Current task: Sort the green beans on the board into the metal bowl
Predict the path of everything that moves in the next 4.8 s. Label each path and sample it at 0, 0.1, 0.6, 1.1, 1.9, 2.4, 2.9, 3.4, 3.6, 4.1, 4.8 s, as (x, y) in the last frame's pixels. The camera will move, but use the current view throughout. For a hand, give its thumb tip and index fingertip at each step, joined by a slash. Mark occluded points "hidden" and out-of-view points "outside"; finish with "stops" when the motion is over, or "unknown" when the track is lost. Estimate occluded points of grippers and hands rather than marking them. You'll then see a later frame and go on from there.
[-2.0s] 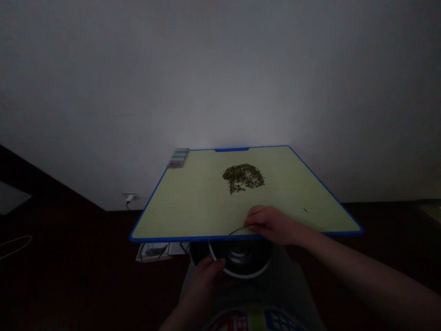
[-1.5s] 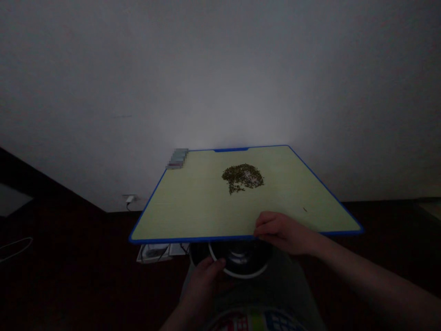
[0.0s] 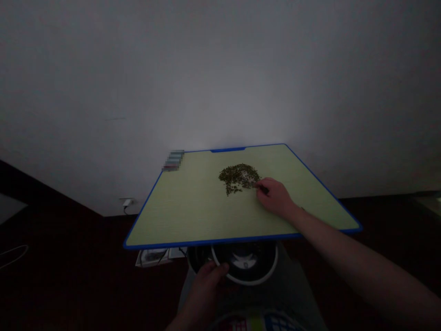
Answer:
clear plastic protractor scraper: (252, 188) (252, 187) (250, 188) (250, 189) (247, 188) (247, 187) (247, 188) (246, 188) (245, 190) stops
right hand: (260, 191)/(255, 190) (260, 191)/(255, 190) (259, 191)/(254, 191) (259, 192)/(254, 192) (256, 192)/(250, 192) (254, 190)/(248, 190) (255, 191)/(250, 192) (254, 192)/(249, 193) (253, 192)/(247, 192) (252, 193)/(246, 195) (251, 192)/(244, 191)

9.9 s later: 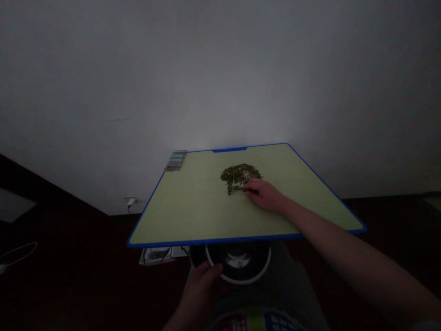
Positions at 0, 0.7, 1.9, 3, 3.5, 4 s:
clear plastic protractor scraper: (240, 190) (236, 198) (234, 225) (239, 232) (247, 212) (247, 214)
metal bowl: (238, 257) (235, 256) (234, 256) (236, 256) (271, 265) hidden
left hand: (224, 264)/(226, 262) (222, 263)/(224, 260) (222, 262)/(221, 262) (224, 262)/(223, 261) (253, 267)/(254, 265) unknown
right hand: (248, 192)/(241, 193) (243, 199)/(238, 200) (243, 228)/(239, 230) (249, 232)/(245, 235) (255, 217)/(252, 214) (255, 219)/(253, 216)

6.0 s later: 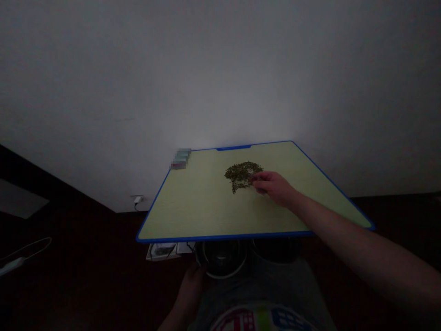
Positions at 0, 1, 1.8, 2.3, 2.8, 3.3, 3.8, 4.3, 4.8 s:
clear plastic protractor scraper: (251, 180) (245, 189) (246, 188) (245, 188) (244, 189) (243, 188) (243, 189) (241, 190) (236, 198)
metal bowl: (221, 255) (229, 259) (228, 258) stops
left hand: (208, 259)/(208, 256) (210, 268)/(213, 259) (210, 265)/(212, 260) stops
right hand: (252, 184)/(252, 184) (251, 194)/(247, 194) (253, 192)/(251, 193) (252, 192)/(250, 193) (252, 192)/(249, 193) (251, 192)/(249, 194) (250, 193)/(247, 194) (247, 193)/(243, 194) (244, 200)/(238, 201)

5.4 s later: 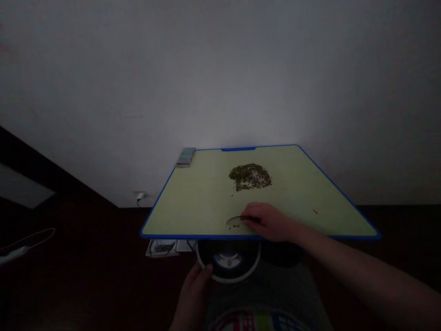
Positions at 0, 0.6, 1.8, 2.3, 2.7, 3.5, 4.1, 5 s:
clear plastic protractor scraper: (237, 220) (237, 234) (243, 187) (240, 184) (237, 189) (227, 213) (223, 233) (226, 215)
right hand: (246, 222)/(242, 224) (249, 237)/(242, 239) (249, 190)/(249, 195) (244, 187)/(243, 190) (243, 191)/(239, 193) (235, 214)/(231, 217) (232, 237)/(231, 242) (232, 213)/(228, 216)

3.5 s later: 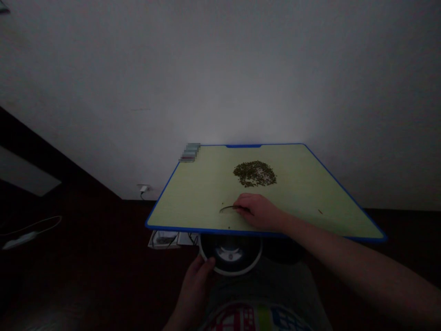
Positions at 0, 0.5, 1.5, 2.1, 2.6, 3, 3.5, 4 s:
clear plastic protractor scraper: (230, 208) (226, 227) (229, 210) (235, 234) (247, 227) (247, 228) (264, 202) (285, 183)
right hand: (239, 210)/(234, 212) (235, 231)/(233, 236) (235, 208)/(231, 212) (244, 234)/(238, 239) (256, 228)/(254, 234) (257, 231)/(253, 235) (274, 207)/(270, 208) (290, 188)/(287, 187)

